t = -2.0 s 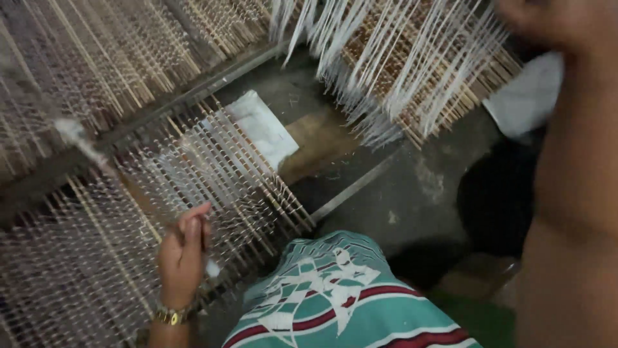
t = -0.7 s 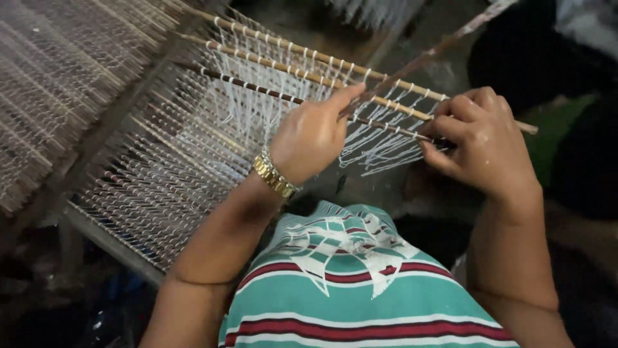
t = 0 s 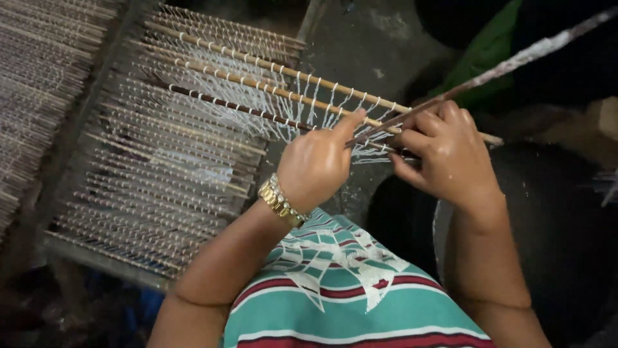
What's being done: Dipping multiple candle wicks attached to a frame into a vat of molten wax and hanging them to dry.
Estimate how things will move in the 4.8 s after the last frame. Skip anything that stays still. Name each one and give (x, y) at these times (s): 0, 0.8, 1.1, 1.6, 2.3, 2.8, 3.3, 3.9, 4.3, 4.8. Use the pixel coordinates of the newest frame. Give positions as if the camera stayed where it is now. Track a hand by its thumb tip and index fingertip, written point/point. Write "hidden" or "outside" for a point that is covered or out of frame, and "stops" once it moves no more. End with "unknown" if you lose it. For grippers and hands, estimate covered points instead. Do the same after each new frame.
wax-tipped wooden stick: (435, 101) (362, 166) (417, 202) (466, 229) (557, 285) (458, 192) (470, 210) (480, 206) (593, 315) outside
bunch of three rods with hanging wicks: (309, 101) (376, 201) (395, 215) (408, 241) (476, 273) (509, 277) (518, 273) (547, 279) (565, 291) (567, 299)
left hand: (345, 148)/(363, 108) (312, 215)/(329, 187) (335, 231)/(366, 204) (375, 236)/(409, 212) (461, 285)/(500, 261) (431, 213)/(456, 196) (425, 228)/(457, 217) (441, 224)/(472, 196) (493, 305)/(558, 308) (533, 318)/(590, 313)
right hand: (397, 150)/(399, 143) (457, 271)/(457, 265) (465, 297)/(470, 291) (461, 326)/(468, 324) outside outside outside outside outside outside

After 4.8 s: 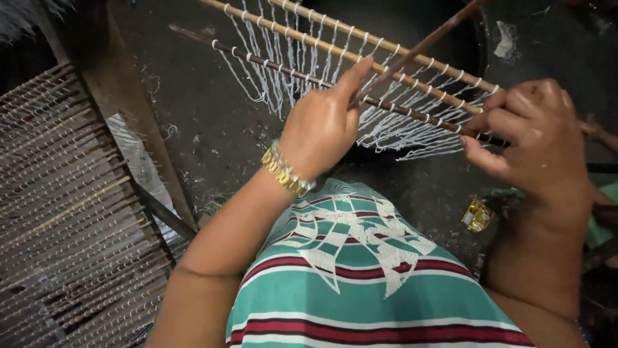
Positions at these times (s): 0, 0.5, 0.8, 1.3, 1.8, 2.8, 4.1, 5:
wax-tipped wooden stick: (406, 60) (328, 110) (325, 115) (321, 150) (270, 185) (307, 220) (309, 90) (322, 73)
bunch of three rods with hanging wicks: (377, 68) (409, 42) (408, 45) (410, 40) (391, 64) (369, 93) (397, 25) (388, 35)
left hand: (347, 106)/(367, 62) (288, 162)/(299, 141) (286, 161)/(295, 139) (296, 169)/(299, 171) (274, 217)/(271, 207) (306, 237)/(304, 236) (306, 116)/(301, 109) (319, 94)/(314, 91)
right hand: (468, 135)/(475, 132) (477, 98)/(490, 92) (484, 84)/(493, 78) (518, 66)/(527, 61) unknown

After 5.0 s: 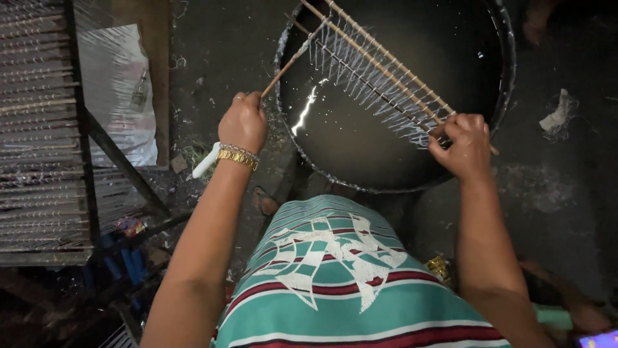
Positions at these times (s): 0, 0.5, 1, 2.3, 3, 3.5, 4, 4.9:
wax-tipped wooden stick: (273, 82) (276, 72) (279, 85) (326, 137) (233, 169) (227, 196) (227, 196) (285, 163)
bunch of three rods with hanging wicks: (379, 68) (382, 72) (381, 71) (391, 76) (384, 75) (384, 81) (391, 90) (402, 66)
left hand: (260, 103)/(261, 97) (266, 94)/(266, 85) (265, 110)/(265, 103) (307, 156)/(310, 145) (226, 197)/(225, 190) (221, 220)/(222, 215) (221, 222)/(221, 218) (262, 183)/(267, 178)
right hand: (429, 140)/(440, 137) (427, 141)/(437, 137) (424, 141)/(433, 136) (418, 137)/(427, 132) (412, 138)/(419, 134) (412, 141)/(419, 138) (408, 140)/(415, 135) (444, 128)/(450, 121)

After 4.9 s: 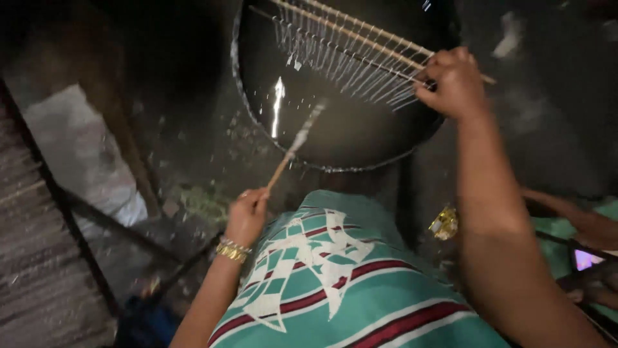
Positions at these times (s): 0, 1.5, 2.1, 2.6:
wax-tipped wooden stick: (280, 170) (369, 131) (367, 128) (370, 115)
bunch of three rods with hanging wicks: (359, 41) hidden hidden outside
left hand: (265, 197)/(267, 191) (343, 151)/(346, 147) (321, 164)/(333, 144) (343, 139)/(348, 127)

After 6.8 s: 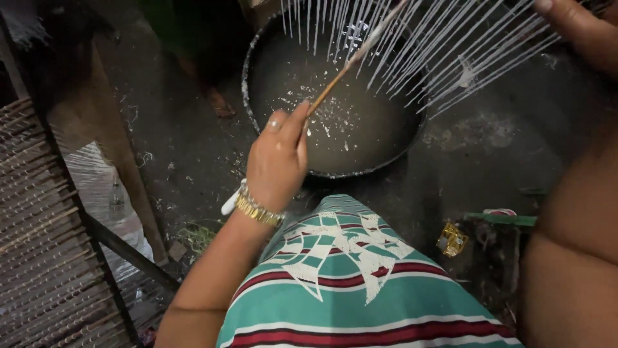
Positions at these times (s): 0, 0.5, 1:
wax-tipped wooden stick: (326, 93) (324, 136) (310, 85)
left hand: (303, 130)/(307, 105) (304, 157)/(311, 146) (289, 124)/(291, 104)

